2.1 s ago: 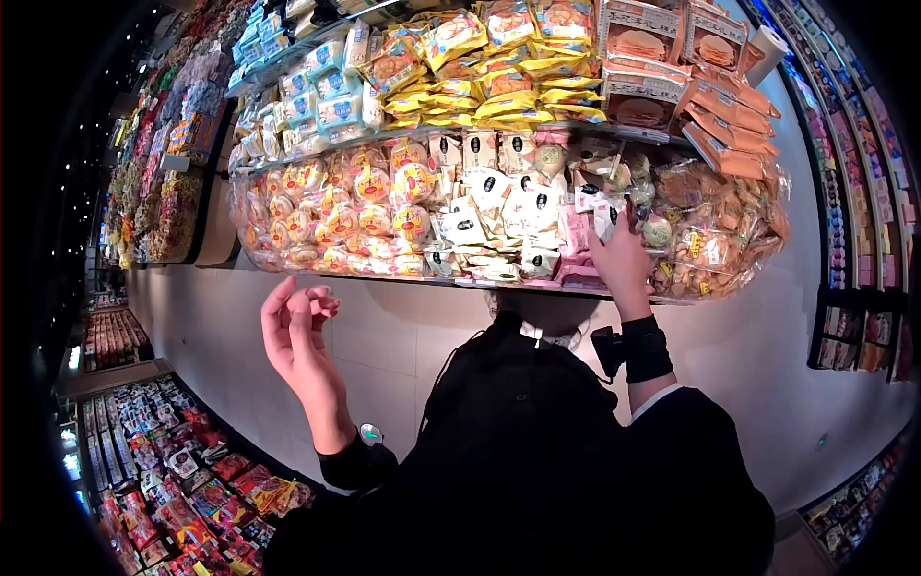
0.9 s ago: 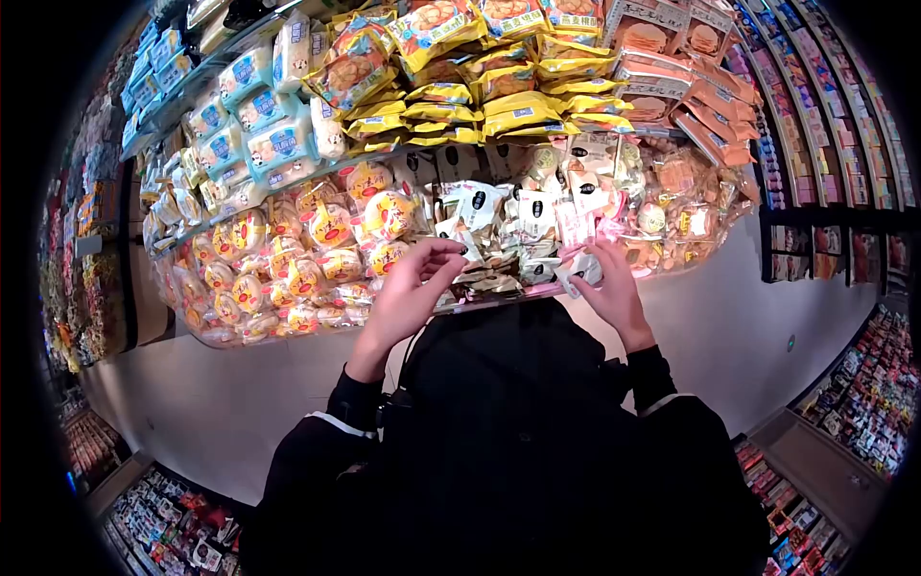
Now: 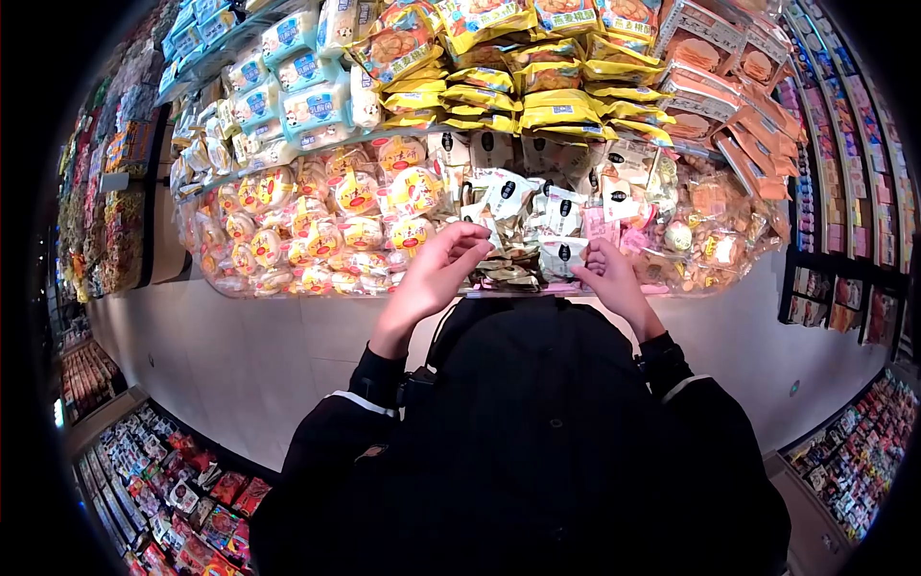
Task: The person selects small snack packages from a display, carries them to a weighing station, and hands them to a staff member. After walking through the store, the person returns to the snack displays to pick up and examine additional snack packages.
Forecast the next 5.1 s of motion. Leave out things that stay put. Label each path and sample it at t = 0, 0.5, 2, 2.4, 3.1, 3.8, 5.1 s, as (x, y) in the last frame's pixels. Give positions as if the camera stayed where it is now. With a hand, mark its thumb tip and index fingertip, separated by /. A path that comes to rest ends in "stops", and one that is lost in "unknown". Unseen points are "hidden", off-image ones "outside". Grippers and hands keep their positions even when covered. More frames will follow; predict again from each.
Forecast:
white snack packet with black oval label: (564, 258) (545, 233) (572, 215) stops
pink snack packet: (600, 228) hidden (615, 252) (606, 235) stops
white snack packet with black oval label: (620, 199) (620, 199) (620, 199) (620, 199) (623, 210) (577, 204) (515, 190)
left hand: (486, 244)/(488, 234) (483, 248)/(488, 238) (585, 252)/(582, 229) (605, 243)/(601, 225) (620, 210)/(609, 198) (576, 202)/(565, 176) (521, 210)/(521, 186)
right hand: (572, 266)/(585, 258) (560, 245)/(568, 210) (632, 259)/(624, 247) (623, 260)/(625, 248) (649, 222)/(652, 213) (653, 214)/(649, 206) (658, 198)/(668, 197)

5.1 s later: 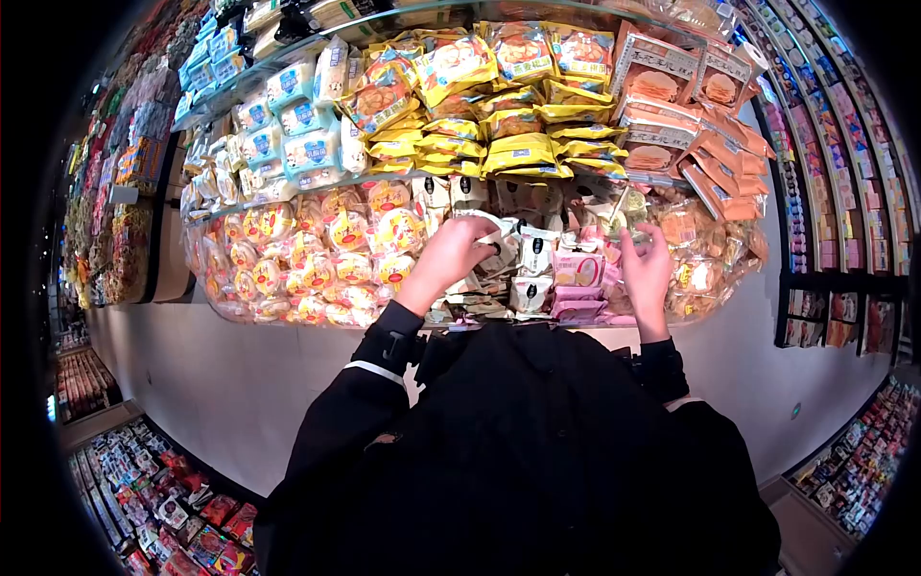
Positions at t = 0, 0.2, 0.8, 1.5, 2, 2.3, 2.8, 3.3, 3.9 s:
white snack packet with black oval label: (489, 229) (495, 250) hidden hidden hidden hidden hidden hidden hidden
white snack packet with black oval label: (610, 213) (609, 211) (523, 247) (472, 217) hidden hidden hidden hidden hidden
bunch of wrapped round green pastries: hidden hidden hidden hidden (669, 310) (698, 355) (650, 281) (646, 276) (708, 296)
bunch of wrapped round green pastries: hidden hidden hidden hidden (629, 227) (628, 226) (625, 221) (641, 225) (648, 208)
left hand: (493, 247)/(493, 225) (489, 246)/(496, 228) (514, 238)/(505, 218) (482, 215)/(475, 197) (569, 230)/(566, 207) (629, 240)/(626, 201) (630, 236)/(611, 198) (650, 243)/(634, 208) (665, 225)/(634, 190)
right hand: (623, 229)/(635, 228) (605, 206)/(609, 222) (515, 282)/(516, 293) (547, 218)/(565, 216) (670, 321)/(677, 289) (707, 353)/(695, 343) (641, 290)/(658, 272) (634, 285)/(652, 270) (716, 302)/(709, 280)

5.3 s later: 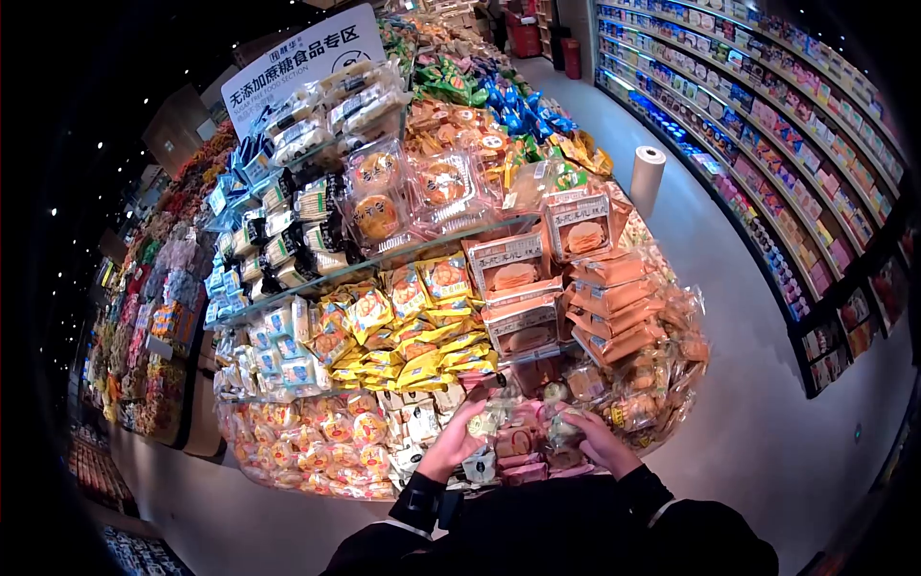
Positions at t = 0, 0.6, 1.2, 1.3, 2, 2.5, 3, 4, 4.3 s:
bunch of wrapped round green pastries: (563, 426) (553, 431) (508, 487) (502, 491) (459, 510) (466, 477) (495, 497) (687, 564) (732, 557)
bunch of wrapped round green pastries: (486, 422) (453, 445) (445, 471) (446, 474) (411, 496) (394, 497) (388, 548) outside outside
left hand: (478, 400)/(493, 393) (445, 430)/(458, 412) (441, 455)/(466, 443) (443, 458)/(470, 446) (409, 473)/(443, 470) (382, 481)/(419, 468) (392, 548)/(395, 517) outside outside/(672, 562)
right hand: (566, 414)/(555, 403) (548, 411)/(544, 398) (526, 493)/(507, 470) (522, 495)/(498, 473) (460, 506)/(447, 492) (475, 451)/(452, 449) (504, 480)/(478, 465) (713, 553)/(688, 541) (755, 552)/(744, 535)

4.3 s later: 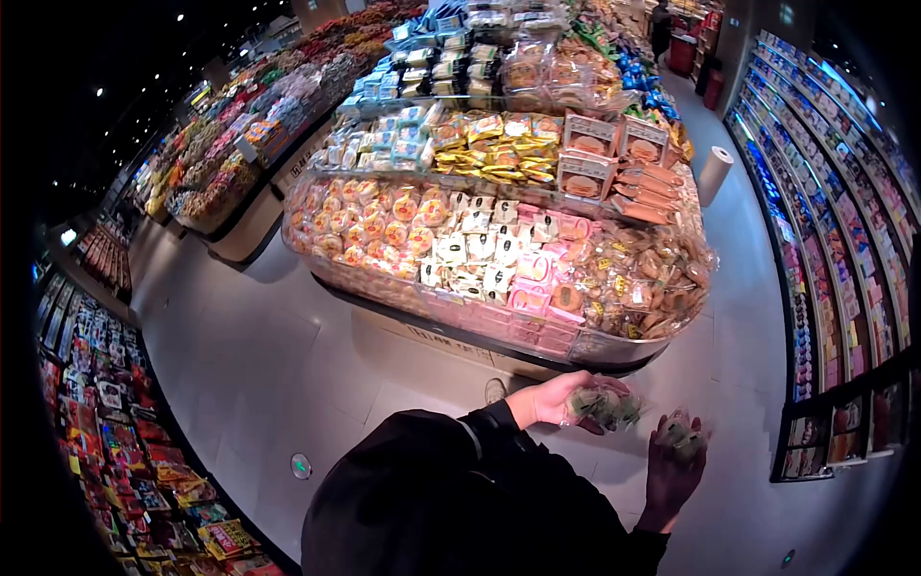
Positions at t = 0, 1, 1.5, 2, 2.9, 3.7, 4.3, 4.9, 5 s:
bunch of wrapped round green pastries: (681, 436) (794, 375) (803, 299) (827, 252) (814, 180) (785, 138) (774, 130) (739, 89) (736, 89)
bunch of wrapped round green pastries: (603, 406) (766, 331) (773, 284) (796, 234) (790, 158) (765, 117) (762, 112) (734, 86) (731, 86)
left hand: (598, 377)/(627, 389) (762, 310)/(777, 319) (769, 268)/(771, 275) (789, 220)/(793, 225) (786, 150)/(788, 152) (761, 111)/(760, 111) (760, 106)/(758, 107) (733, 83)/(728, 83) (730, 83)/(726, 83)
right hand: (705, 442)/(697, 414) (812, 377)/(805, 360) (813, 301)/(806, 292) (834, 252)/(824, 244) (818, 177)/(812, 173) (788, 135)/(781, 133) (777, 126)/(769, 125) (741, 86)/(735, 85) (737, 85)/(732, 85)

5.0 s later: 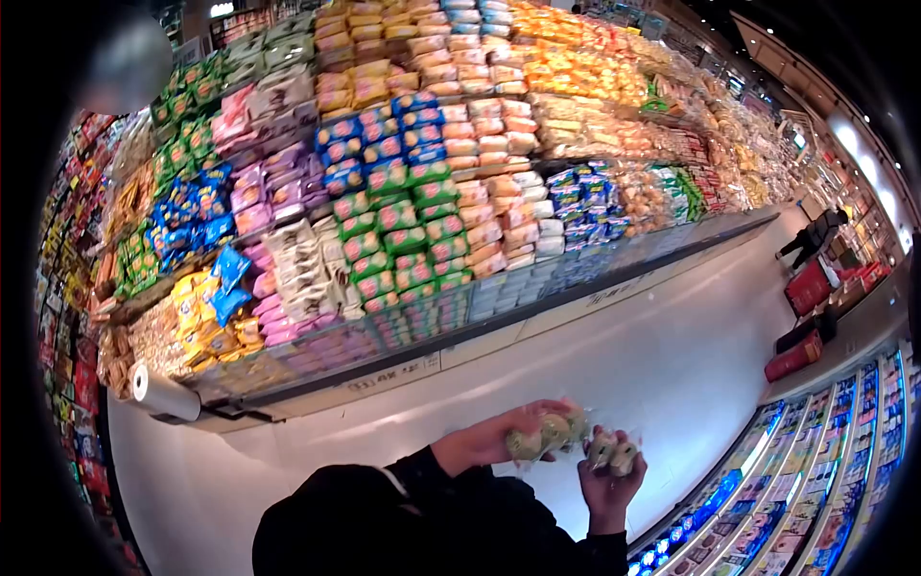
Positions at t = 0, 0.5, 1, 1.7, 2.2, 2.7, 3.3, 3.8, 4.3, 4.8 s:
bunch of wrapped round green pastries: (610, 452) (706, 432) (728, 398) (741, 272) (731, 268) (788, 278) (789, 265) (802, 243) (813, 264) (809, 246)
bunch of wrapped round green pastries: (545, 433) (683, 406) (719, 361) (713, 258) (718, 246) (761, 222) (768, 227) (770, 207) (780, 217) (790, 218)
left hand: (537, 425)/(567, 408) (685, 392)/(692, 390) (719, 352)/(723, 351) (711, 249)/(710, 252) (716, 235)/(714, 236) (755, 211)/(759, 214) (766, 218)/(769, 225) (767, 198)/(768, 203) (777, 210)/(779, 215) (789, 212)/(789, 216)
right hand: (643, 448)/(621, 430) (726, 427)/(714, 413) (742, 393)/(732, 382) (749, 266)/(740, 264) (734, 260)/(727, 259) (795, 281)/(791, 276) (795, 266)/(791, 264) (809, 243)/(807, 241) (817, 265)/(816, 263) (814, 249)/(811, 247)

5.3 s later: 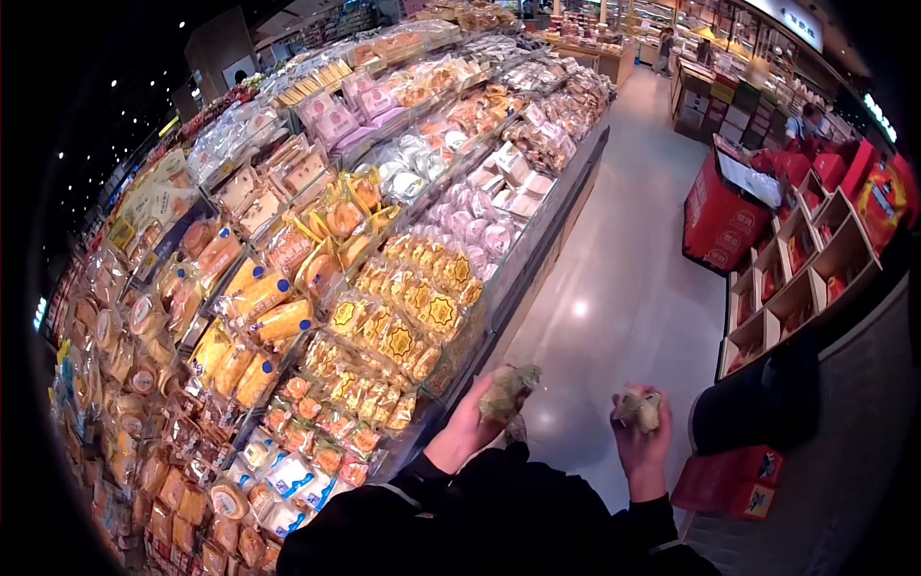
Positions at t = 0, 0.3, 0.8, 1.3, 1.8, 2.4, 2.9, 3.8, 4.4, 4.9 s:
bunch of wrapped round green pastries: (639, 410) (683, 251) (662, 205) (699, 176) (677, 129) (673, 90) (680, 100) (667, 76) (662, 70) (649, 68)
bunch of wrapped round green pastries: (508, 392) (519, 257) (576, 198) (645, 155) (635, 128) (627, 86) (649, 84) (643, 67) (647, 65) (634, 60)
left hand: (489, 373)/(511, 365) (500, 247)/(513, 244) (564, 188)/(574, 190) (641, 145)/(641, 151) (630, 117)/(633, 126) (621, 78)/(623, 83) (644, 77)/(647, 83) (639, 62)/(641, 66) (649, 64)/(645, 65) (634, 57)/(630, 60)
right hand: (672, 403)/(658, 386) (705, 245)/(686, 232) (678, 198)/(663, 194) (712, 172)/(701, 172) (685, 124)/(677, 125) (678, 87)/(673, 89) (687, 98)/(679, 98) (672, 73)/(666, 75) (666, 69)/(661, 69) (652, 65)/(646, 66)

